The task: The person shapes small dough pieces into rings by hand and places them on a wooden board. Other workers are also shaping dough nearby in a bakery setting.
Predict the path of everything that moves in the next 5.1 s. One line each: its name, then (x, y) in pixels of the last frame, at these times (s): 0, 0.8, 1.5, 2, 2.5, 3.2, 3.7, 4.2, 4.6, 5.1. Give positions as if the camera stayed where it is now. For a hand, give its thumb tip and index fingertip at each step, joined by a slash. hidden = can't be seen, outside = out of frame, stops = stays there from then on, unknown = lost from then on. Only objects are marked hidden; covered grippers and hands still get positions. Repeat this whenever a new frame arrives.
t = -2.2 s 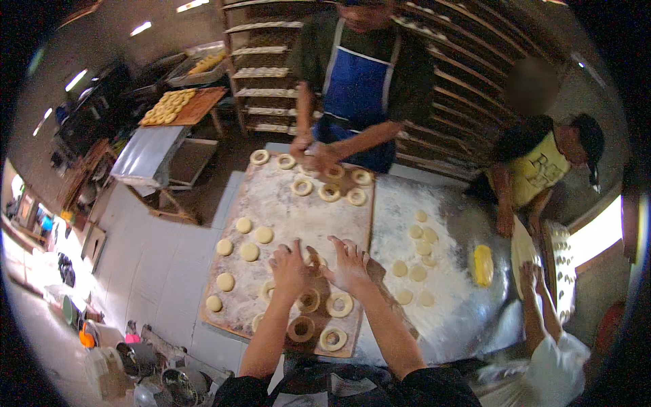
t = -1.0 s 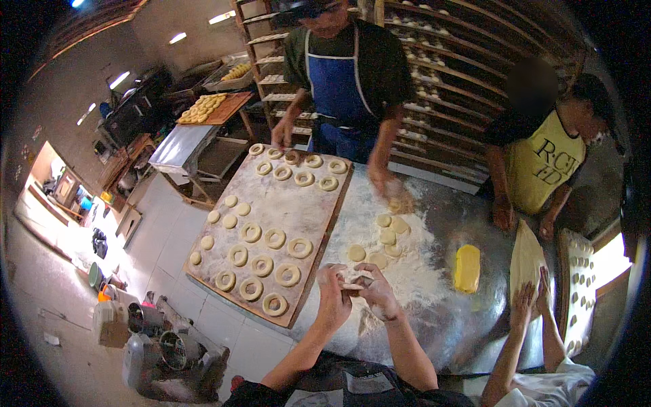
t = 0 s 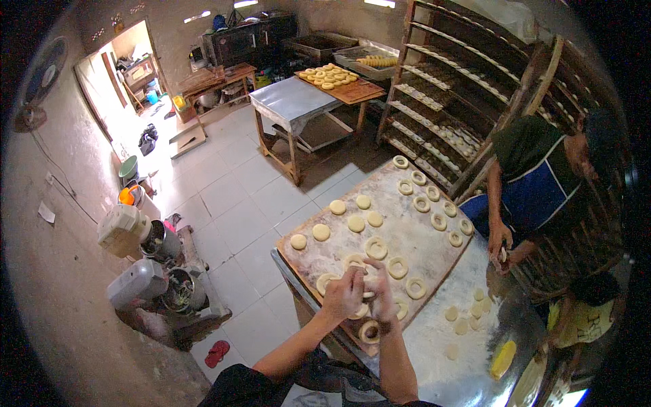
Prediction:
dough piece: (367, 286) (314, 265) stops
dough piece: (298, 241) (298, 241) (303, 239) (442, 317) (439, 331) stops
dough piece: (321, 232) (321, 232) (324, 233) (467, 348) (466, 349) (454, 339) (422, 315) (343, 265) (315, 249) (295, 245)
left hand: (364, 278)/(363, 275) (305, 249)/(294, 235) (310, 247)/(309, 239) (431, 330)/(440, 328) (463, 351)/(462, 344) (454, 336)/(459, 324) (413, 295)/(410, 297) (334, 249)/(333, 246) (302, 234)/(302, 233) (291, 232)/(274, 223)
right hand: (382, 278)/(369, 265) (326, 250)/(341, 229) (323, 239)/(331, 230) (464, 346)/(472, 341) (463, 350)/(470, 346) (470, 345)/(467, 325) (446, 301)/(427, 282) (362, 248)/(347, 238) (316, 231)/(310, 221) (305, 231)/(325, 212)

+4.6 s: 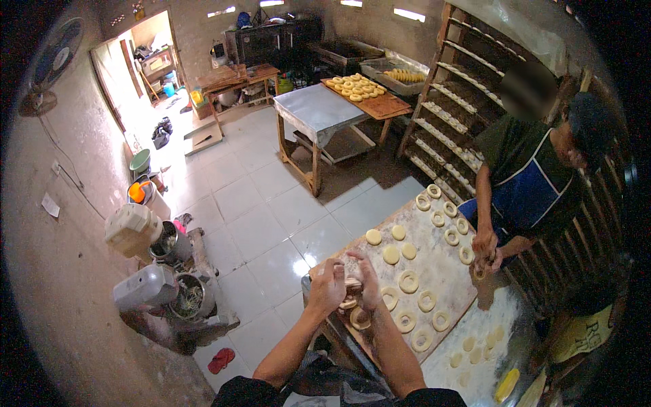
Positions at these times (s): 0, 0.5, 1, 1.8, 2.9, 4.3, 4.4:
dough piece: (456, 359) (456, 359) (456, 359) (460, 368) (433, 336) (372, 287) (369, 281)
dough piece: (352, 282) (331, 276) stops
left hand: (342, 267)/(340, 265) (323, 259)/(306, 247) (326, 273)/(317, 253) (464, 369)/(457, 365) (433, 323)/(431, 317) (360, 284)/(361, 260) (360, 284)/(360, 259)
right hand: (358, 266)/(349, 252) (337, 258)/(358, 239) (355, 287)/(366, 268) (453, 371)/(463, 364) (450, 322)/(437, 311) (371, 286)/(392, 267) (371, 285)/(392, 265)

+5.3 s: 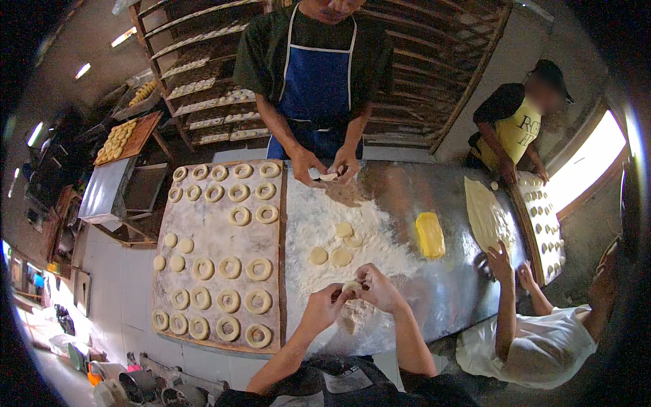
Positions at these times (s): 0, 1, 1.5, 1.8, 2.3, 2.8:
dough piece: (352, 289) (275, 288) (191, 298) (179, 287) stops
left hand: (348, 294)/(344, 288) (267, 291)/(266, 285) (176, 292)/(176, 286) (159, 286)/(164, 284) (160, 285)/(146, 280) (169, 269)/(159, 262)
right hand: (355, 293)/(360, 278) (281, 290)/(270, 275) (182, 279)/(178, 270) (170, 265)/(168, 261) (170, 282)/(170, 253) (192, 262)/(194, 250)

